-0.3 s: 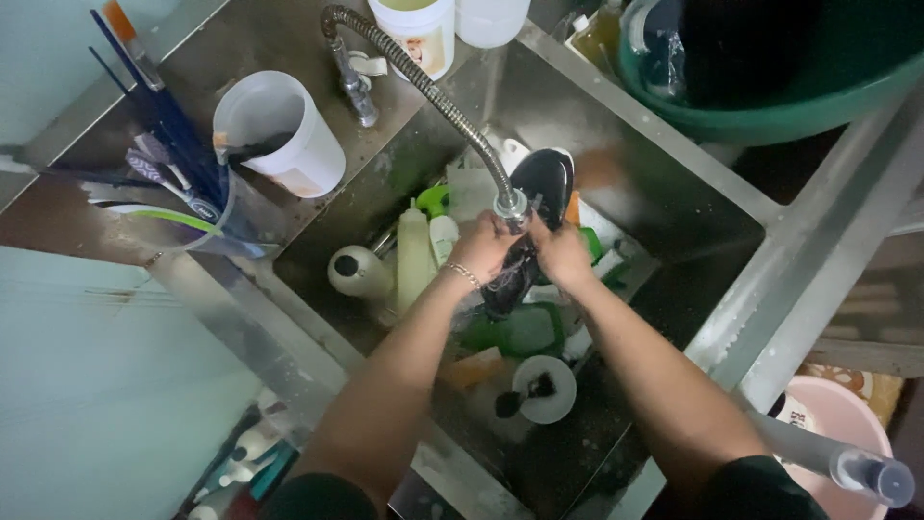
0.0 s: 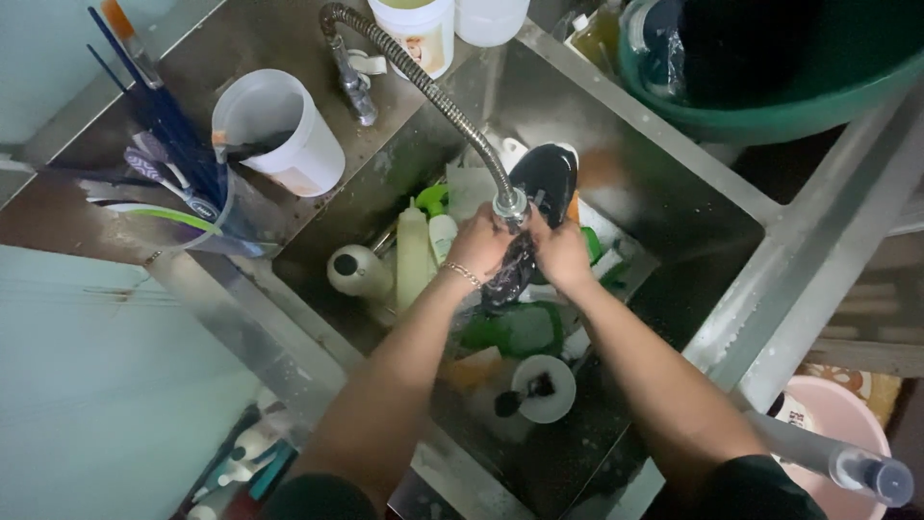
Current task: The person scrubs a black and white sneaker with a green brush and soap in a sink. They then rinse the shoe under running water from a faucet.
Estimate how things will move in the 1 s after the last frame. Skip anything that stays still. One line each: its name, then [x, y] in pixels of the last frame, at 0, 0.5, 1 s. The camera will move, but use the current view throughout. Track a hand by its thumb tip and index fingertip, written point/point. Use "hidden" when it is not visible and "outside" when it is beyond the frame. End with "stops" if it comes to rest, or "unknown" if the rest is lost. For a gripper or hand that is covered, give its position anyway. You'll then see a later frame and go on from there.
black and white sneaker: [531, 221] [571, 196] [577, 228]
right hand: [525, 212]/[535, 228] [568, 184]/[586, 193] [563, 242]/[589, 214]

